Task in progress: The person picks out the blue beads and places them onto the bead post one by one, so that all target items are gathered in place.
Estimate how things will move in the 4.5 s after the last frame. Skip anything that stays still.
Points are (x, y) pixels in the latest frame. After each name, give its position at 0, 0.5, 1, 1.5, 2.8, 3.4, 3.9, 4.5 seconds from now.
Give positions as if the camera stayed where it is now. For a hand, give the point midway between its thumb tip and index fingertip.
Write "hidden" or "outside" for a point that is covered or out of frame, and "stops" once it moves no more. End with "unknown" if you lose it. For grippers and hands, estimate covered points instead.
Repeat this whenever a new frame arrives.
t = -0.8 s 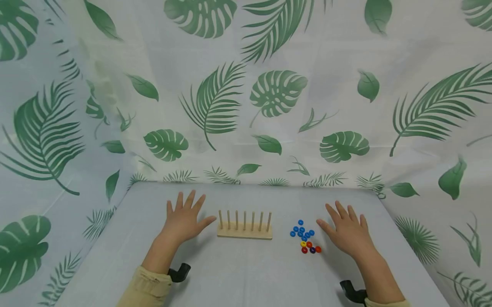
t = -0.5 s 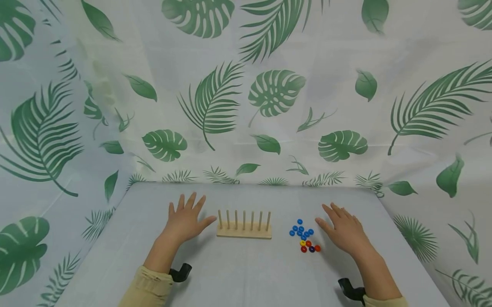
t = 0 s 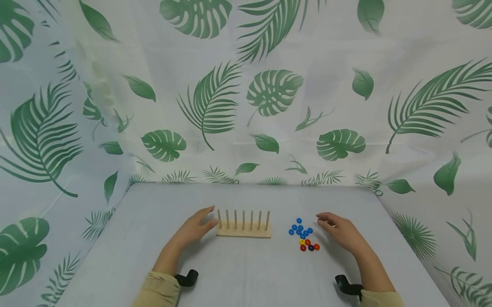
blue bead: (310, 230) (310, 230) (310, 230) (310, 228) (290, 210) (272, 208) (268, 212) (266, 222)
left hand: (225, 212) (231, 224) stops
right hand: (324, 219) (319, 227) (316, 229) (317, 229) (296, 210) (278, 208) (274, 214) (274, 223)

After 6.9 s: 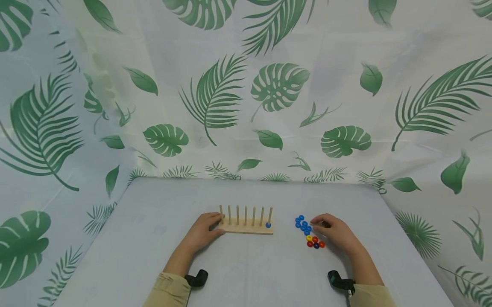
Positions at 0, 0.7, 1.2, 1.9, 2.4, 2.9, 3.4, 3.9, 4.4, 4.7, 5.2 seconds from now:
blue bead: (309, 229) (309, 229) (309, 226) (310, 224) (310, 221) (303, 214) (289, 208) (274, 205) (271, 209) (270, 214) (268, 222)
right hand: (319, 225) (316, 227) (317, 226) (317, 224) (316, 222) (310, 215) (296, 209) (282, 207) (278, 210) (278, 215) (277, 222)

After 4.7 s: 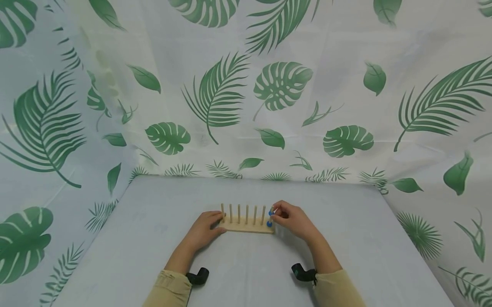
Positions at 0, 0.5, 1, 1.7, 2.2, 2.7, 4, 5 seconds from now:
blue bead: (307, 232) (307, 232) (307, 232) (307, 232) (307, 232) (307, 232) (310, 225) (312, 220)
right hand: (279, 214) (278, 221) (278, 223) (282, 218) (311, 218) (316, 227) (318, 227) (317, 221)

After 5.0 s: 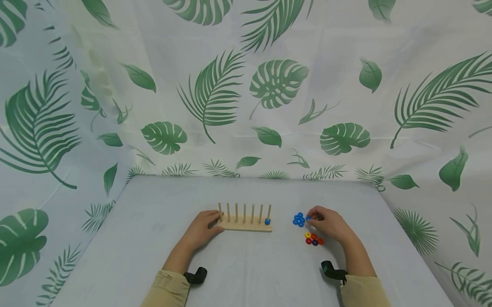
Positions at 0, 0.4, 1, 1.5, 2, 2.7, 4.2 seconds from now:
blue bead: (309, 217) (302, 212) (289, 206) (276, 202) (270, 204) (269, 215) (268, 219)
right hand: (315, 219) (309, 212) (296, 206) (282, 204) (278, 206) (276, 216) (284, 213)

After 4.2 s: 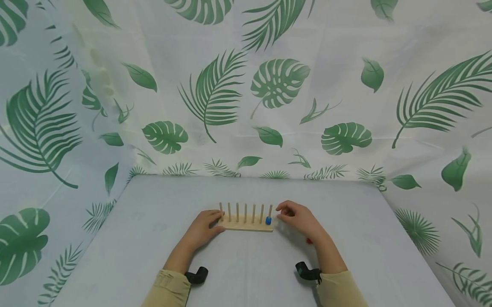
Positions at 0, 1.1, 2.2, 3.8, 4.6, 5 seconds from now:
blue bead: (303, 219) (303, 219) (304, 216) (285, 202) (273, 202) (271, 205)
right hand: (285, 213) (314, 217) (311, 218) (291, 203) (279, 203) (278, 206)

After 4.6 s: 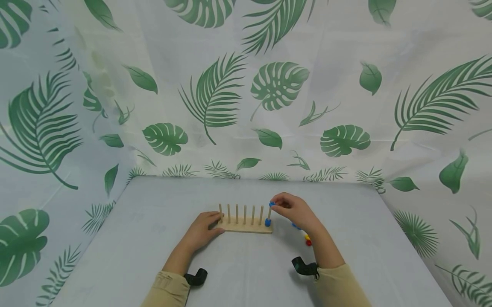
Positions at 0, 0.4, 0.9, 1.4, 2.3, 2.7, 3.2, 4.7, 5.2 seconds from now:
blue bead: (272, 204) (270, 207) (269, 213) (268, 217) stops
right hand: (279, 205) (277, 208) (277, 214) (276, 218) (282, 214) (298, 209) (309, 219) stops

